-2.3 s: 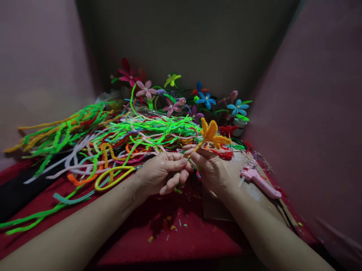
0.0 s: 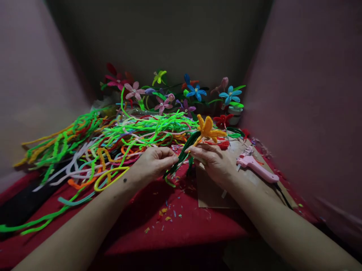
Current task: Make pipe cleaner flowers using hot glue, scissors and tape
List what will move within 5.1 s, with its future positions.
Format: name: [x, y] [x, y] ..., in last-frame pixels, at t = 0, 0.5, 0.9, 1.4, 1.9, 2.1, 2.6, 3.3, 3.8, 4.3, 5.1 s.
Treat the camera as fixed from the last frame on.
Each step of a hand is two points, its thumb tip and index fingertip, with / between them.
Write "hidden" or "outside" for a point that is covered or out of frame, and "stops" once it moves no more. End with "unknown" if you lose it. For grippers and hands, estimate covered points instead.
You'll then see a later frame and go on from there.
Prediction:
orange pipe cleaner flower: [206, 132] [209, 131] [204, 136] [197, 135] [193, 135] [194, 135] [192, 135] [195, 136] [200, 141] [197, 135] [202, 134]
dark green pipe cleaner leaf: [188, 147] [183, 137] [188, 134] [185, 138] [185, 139] [185, 139] [183, 141] [186, 140] [190, 150] [194, 147] [212, 143]
left hand: [181, 158]/[178, 166] [176, 155]/[176, 155] [182, 154]/[184, 152] [187, 156]/[186, 158] [192, 166]/[192, 162] [188, 164]/[190, 162] [185, 159]/[185, 161] [186, 161]/[186, 165] [186, 164]/[182, 172] [188, 161]/[188, 164] [189, 170]/[187, 179]
right hand: [191, 150]/[190, 151] [191, 147]/[189, 149] [187, 152]/[185, 155] [185, 155]/[185, 159] [184, 157]/[183, 159] [182, 157]/[186, 167] [181, 162]/[178, 157] [184, 157]/[181, 156] [184, 164]/[181, 157] [185, 157]/[184, 156] [185, 164]/[183, 154]

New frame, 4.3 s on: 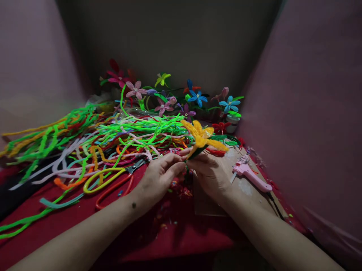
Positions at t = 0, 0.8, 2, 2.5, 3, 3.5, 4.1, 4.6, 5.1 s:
orange pipe cleaner flower: [200, 140] [206, 140] [207, 149] [199, 148] [196, 141] [199, 134] [205, 140] [203, 139] [203, 138]
dark green pipe cleaner leaf: [196, 152] [215, 150] [197, 142] [190, 159] [195, 151] [206, 145] [194, 139] [192, 142] [194, 148]
left hand: [189, 166]/[188, 169] [191, 175]/[188, 184] [182, 167]/[182, 172] [185, 172]/[187, 179] [185, 167]/[183, 177] [188, 172]/[187, 184] [188, 168]/[184, 180] [189, 171]/[187, 182] [184, 166]/[185, 176]
right hand: [187, 162]/[186, 160] [187, 169]/[186, 159] [185, 161]/[182, 159] [186, 175]/[176, 160] [185, 162]/[179, 161] [187, 169]/[179, 161] [183, 165]/[177, 157] [187, 167]/[181, 160] [185, 163]/[180, 156]

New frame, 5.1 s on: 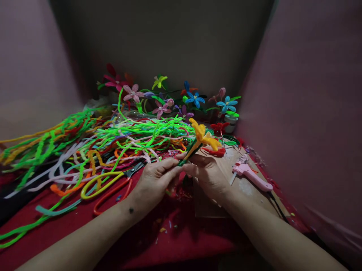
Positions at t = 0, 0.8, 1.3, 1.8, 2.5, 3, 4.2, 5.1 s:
orange pipe cleaner flower: [201, 139] [202, 138] [203, 137] [201, 136] [197, 139] [202, 141] [199, 139] [199, 131]
dark green pipe cleaner leaf: [192, 149] [193, 147] [192, 145] [192, 144] [189, 147] [193, 147] [197, 153] [206, 143]
left hand: [183, 168]/[184, 178] [183, 167]/[183, 176] [184, 166]/[182, 177] [183, 161]/[184, 172] [188, 171]/[189, 178] [181, 171]/[182, 179] [185, 174]/[187, 176] [185, 167]/[184, 175]
right hand: [184, 165]/[179, 158] [185, 163]/[178, 157] [187, 162]/[181, 158] [187, 161]/[187, 162] [185, 164]/[183, 164] [184, 165]/[182, 160] [184, 170]/[181, 167] [181, 167]/[177, 162]

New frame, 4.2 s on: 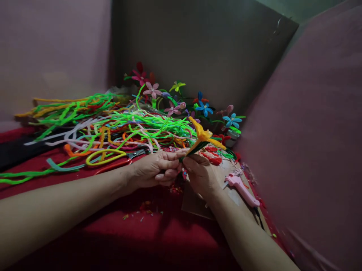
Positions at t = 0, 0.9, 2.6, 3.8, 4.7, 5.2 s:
orange pipe cleaner flower: [202, 137] [204, 130] [206, 139] [202, 145] [188, 141] [184, 152]
dark green pipe cleaner leaf: [197, 148] [207, 141] [195, 136] [194, 144] [185, 136] [175, 157]
left hand: [183, 164]/[184, 166] [184, 157]/[182, 164] [183, 162]/[178, 170] [181, 160]/[183, 164] [181, 143]/[175, 150] [177, 145]/[173, 148]
right hand: [183, 161]/[181, 157] [181, 156]/[179, 151] [183, 158]/[178, 154] [183, 155]/[182, 154] [177, 164]/[169, 169] [177, 172]/[172, 182]

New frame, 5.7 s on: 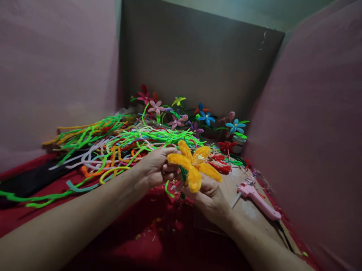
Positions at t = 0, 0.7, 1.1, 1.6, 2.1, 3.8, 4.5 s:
orange pipe cleaner flower: [192, 166] [208, 149] [198, 155] [198, 154] [215, 147] [215, 146] [219, 146]
dark green pipe cleaner leaf: [183, 172] [195, 152] [189, 168] [182, 159] [202, 154] [221, 166] [214, 160]
left hand: [182, 152]/[177, 156] [181, 154]/[187, 143] [191, 168]/[192, 169] [177, 154]/[181, 153] [190, 166]/[191, 166] [197, 171]/[195, 179] [197, 169]/[196, 177]
right hand: [184, 189]/[181, 200] [194, 173]/[189, 177] [188, 185]/[180, 191] [189, 180]/[182, 185] [198, 166]/[192, 165] [197, 166]/[191, 164] [196, 169]/[192, 162]

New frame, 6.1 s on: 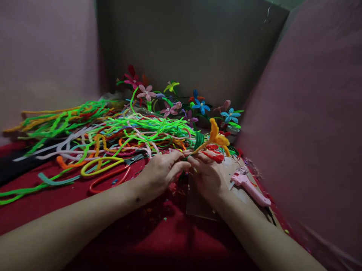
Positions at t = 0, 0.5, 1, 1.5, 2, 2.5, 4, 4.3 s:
orange pipe cleaner flower: [214, 138] [206, 132] [213, 137] [214, 136] [212, 139] [212, 141] [210, 136] [215, 138]
dark green pipe cleaner leaf: [199, 140] [204, 148] [215, 158] [203, 140] [200, 144] [196, 136] [191, 136] [195, 136]
left hand: [188, 164]/[188, 166] [188, 161]/[184, 171] [187, 164]/[186, 169] [189, 161]/[190, 165] [182, 165]/[180, 170] [184, 162]/[180, 173] [187, 163]/[187, 172] [189, 155]/[189, 174]
right hand: [189, 159]/[187, 153] [188, 160]/[185, 156] [189, 157]/[183, 155] [187, 160]/[183, 151] [186, 159]/[181, 156] [185, 159]/[179, 161] [187, 161]/[185, 155] [189, 159]/[191, 157]

